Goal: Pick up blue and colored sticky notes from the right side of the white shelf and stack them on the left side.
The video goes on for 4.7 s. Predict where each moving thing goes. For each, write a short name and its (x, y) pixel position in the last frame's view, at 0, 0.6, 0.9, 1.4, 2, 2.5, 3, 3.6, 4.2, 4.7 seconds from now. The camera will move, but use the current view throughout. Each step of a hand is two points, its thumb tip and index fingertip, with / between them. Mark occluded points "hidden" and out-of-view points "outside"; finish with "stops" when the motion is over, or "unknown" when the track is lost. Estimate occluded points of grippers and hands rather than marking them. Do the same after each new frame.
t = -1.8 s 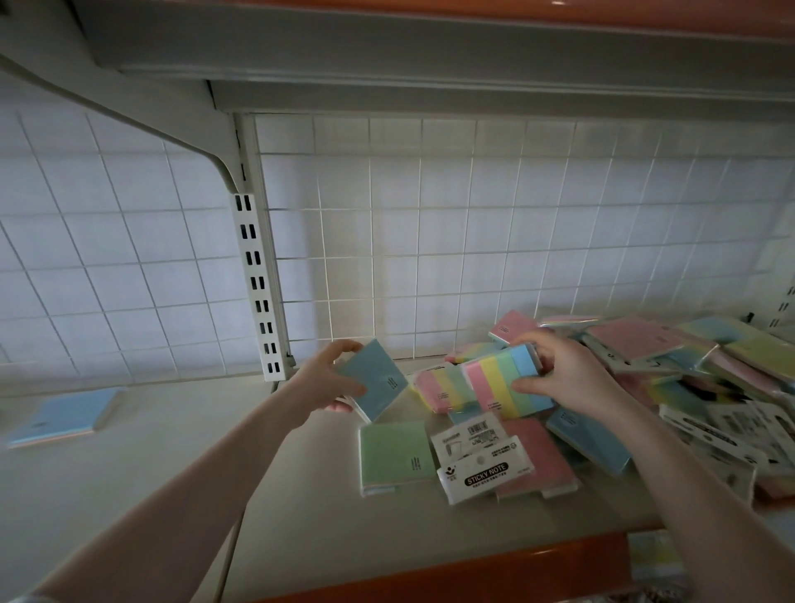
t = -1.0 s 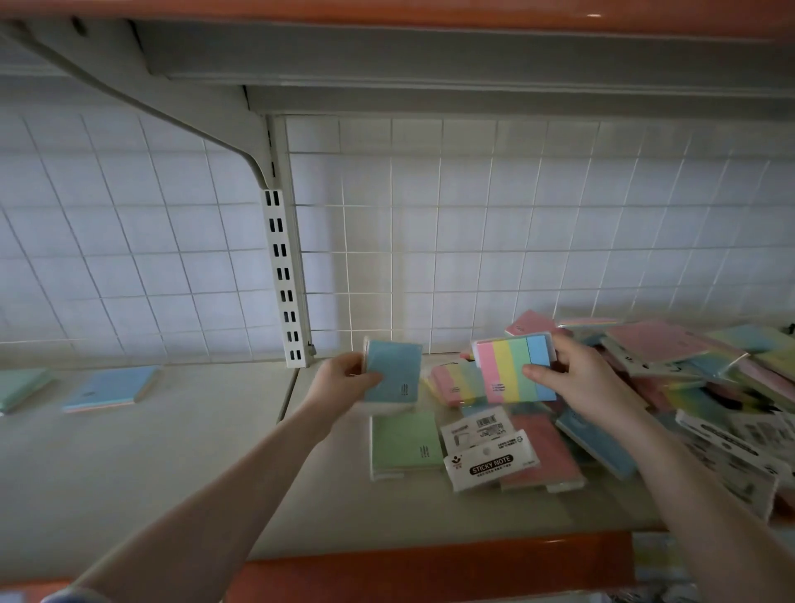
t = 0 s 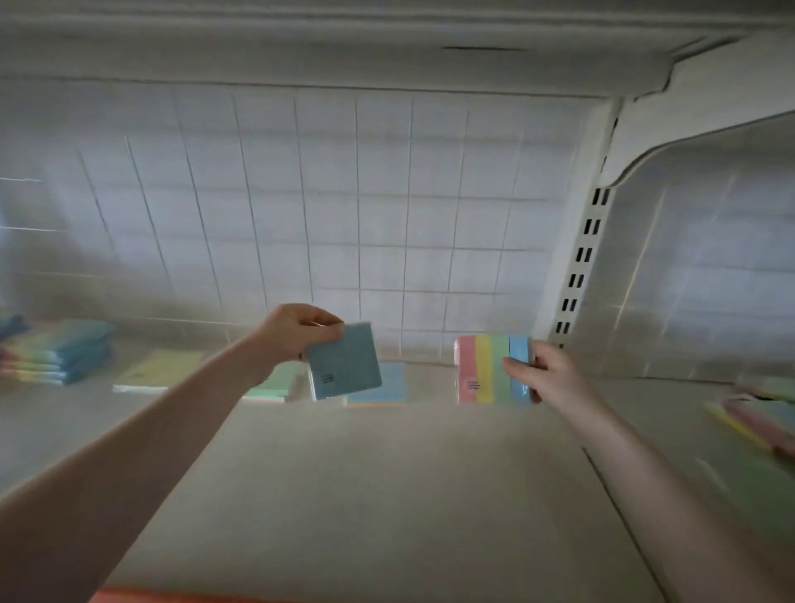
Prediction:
blue sticky note pad: (343, 361) (368, 368) (374, 372) (374, 378) stops
rainbow striped sticky note pad: (494, 369) (458, 368) (463, 374) (462, 374) (461, 373) (408, 346) (125, 338) outside outside outside
left hand: (340, 332)/(342, 329) (369, 339)/(370, 340) (367, 348)/(373, 348) (365, 357)/(377, 356) (366, 355)/(379, 354) (274, 342)/(278, 336) (27, 397)/(28, 385) outside outside outside
right hand: (503, 362)/(499, 357) (484, 368)/(482, 365) (488, 374)/(482, 369) (484, 373)/(479, 367) (479, 373)/(472, 365) (434, 341)/(431, 342) (220, 332)/(215, 331) (79, 316)/(75, 313) (69, 326)/(55, 324) (93, 327)/(95, 329)

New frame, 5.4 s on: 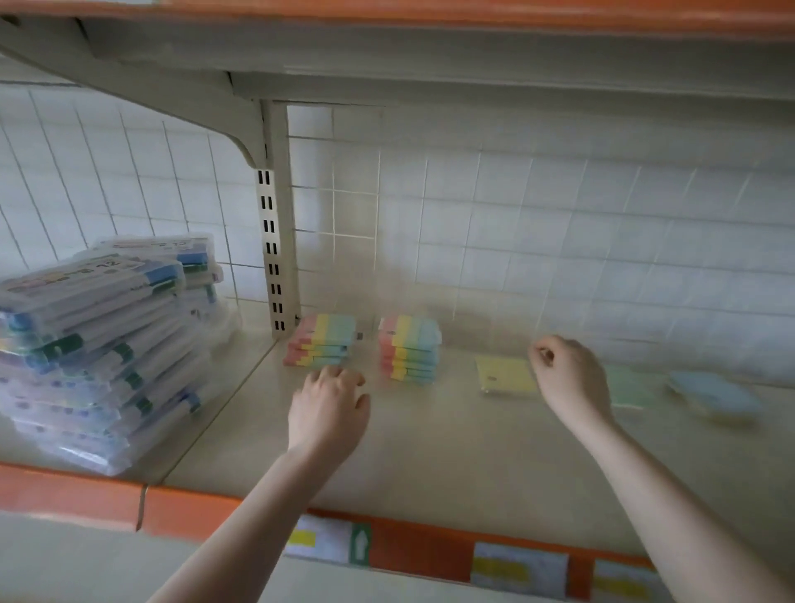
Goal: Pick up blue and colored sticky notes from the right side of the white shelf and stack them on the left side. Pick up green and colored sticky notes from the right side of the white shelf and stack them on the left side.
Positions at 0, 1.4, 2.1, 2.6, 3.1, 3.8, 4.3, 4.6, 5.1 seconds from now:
left hand: (365, 382)/(361, 366) outside outside outside outside outside outside outside outside
right hand: (538, 348)/(538, 350) outside outside outside outside outside outside outside outside

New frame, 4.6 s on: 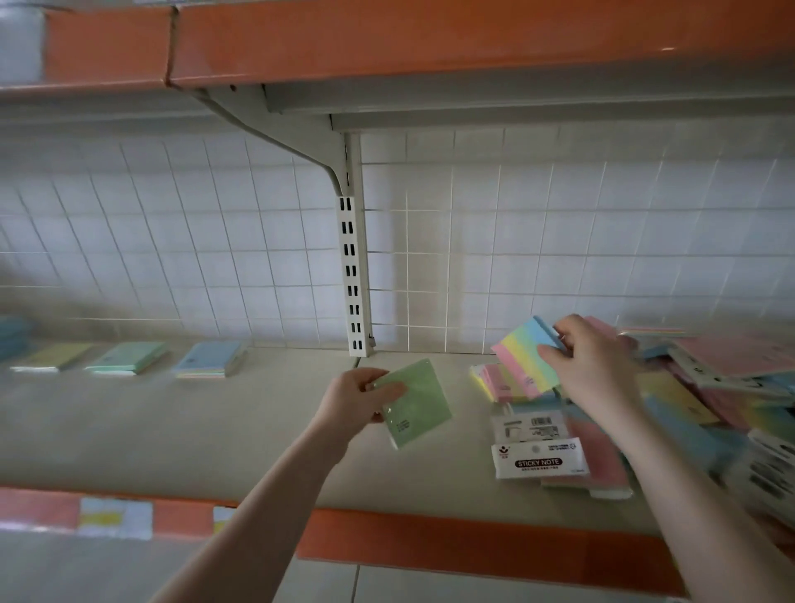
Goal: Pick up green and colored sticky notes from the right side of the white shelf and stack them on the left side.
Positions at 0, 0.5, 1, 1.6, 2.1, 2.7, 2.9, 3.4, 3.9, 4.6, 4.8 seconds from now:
green sticky note pad: (411, 402) (246, 387) (75, 366) (119, 345) (137, 348) stops
rainbow striped sticky note pad: (530, 357) (327, 365) (157, 346) (149, 325) (157, 329) (154, 332) (142, 331) (37, 309) outside outside outside
left hand: (401, 387)/(399, 379) (228, 365)/(229, 371) (67, 344)/(68, 346) (119, 327)/(119, 329) (137, 324)/(140, 322) (134, 327)/(138, 330) (102, 321)/(103, 323) outside outside outside outside
right hand: (543, 341)/(553, 338) (358, 357)/(361, 359) (207, 339)/(206, 340) (195, 322)/(195, 322) (200, 327)/(201, 327) (196, 329)/(199, 331) (186, 332)/(187, 331) (96, 312)/(92, 309) outside outside outside

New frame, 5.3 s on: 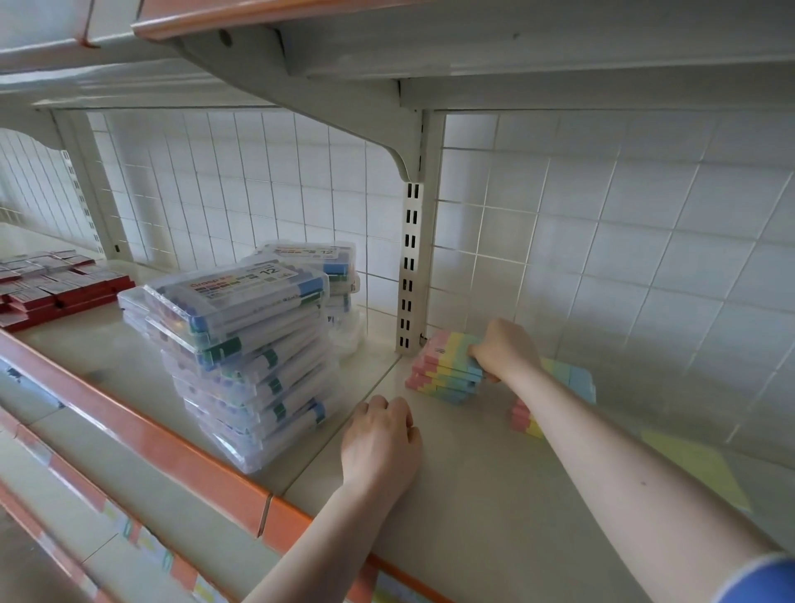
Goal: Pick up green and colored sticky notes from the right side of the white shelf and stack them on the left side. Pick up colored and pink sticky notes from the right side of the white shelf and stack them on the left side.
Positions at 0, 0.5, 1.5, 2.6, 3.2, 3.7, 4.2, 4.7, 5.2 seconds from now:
left hand: (407, 414)/(405, 410) (417, 409)/(414, 402) outside unknown
right hand: (484, 354)/(480, 356) (541, 351)/(542, 336) outside unknown

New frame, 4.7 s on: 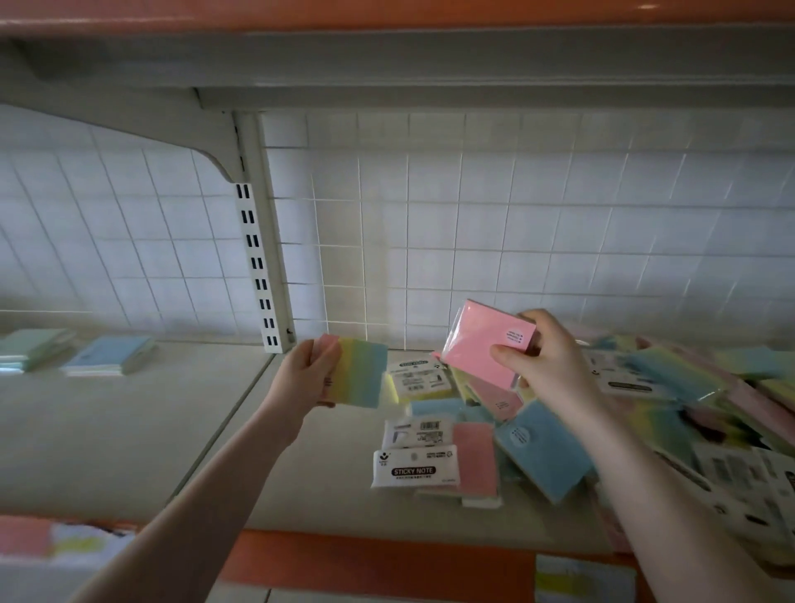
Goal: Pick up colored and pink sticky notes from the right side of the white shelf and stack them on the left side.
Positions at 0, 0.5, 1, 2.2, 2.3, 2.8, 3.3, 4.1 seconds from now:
rainbow gradient sticky note pad: (349, 372) (161, 372) (35, 368) (16, 375) (0, 375) outside outside outside
pink sticky note pad: (489, 343) (272, 347) (169, 355) (203, 362) stops
left hand: (336, 343)/(339, 354) (148, 345)/(147, 357) (23, 344)/(23, 355) outside/(8, 359) outside outside outside outside
right hand: (490, 346)/(504, 324) (287, 348)/(296, 328) (180, 353)/(193, 335) (210, 339)/(222, 329) (183, 329)/(197, 322) (9, 332)/(27, 325) outside outside

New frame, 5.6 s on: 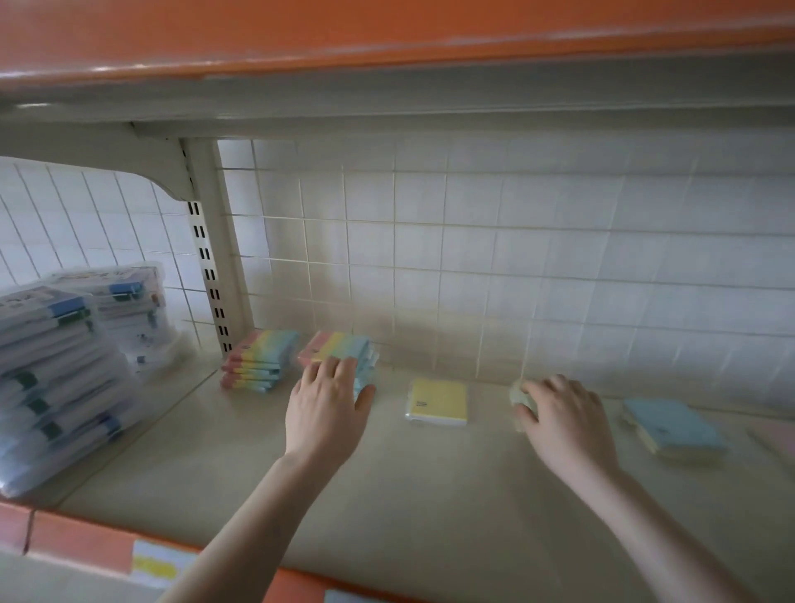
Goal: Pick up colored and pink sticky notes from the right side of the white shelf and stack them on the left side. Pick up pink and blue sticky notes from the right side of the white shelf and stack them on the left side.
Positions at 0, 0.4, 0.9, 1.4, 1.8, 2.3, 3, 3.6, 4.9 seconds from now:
left hand: (368, 381)/(351, 364) (448, 442)/(425, 398) (689, 535)/(629, 460) outside outside outside outside outside outside/(784, 405)
right hand: (526, 415)/(531, 403) (625, 509)/(641, 476) outside outside outside outside outside outside outside

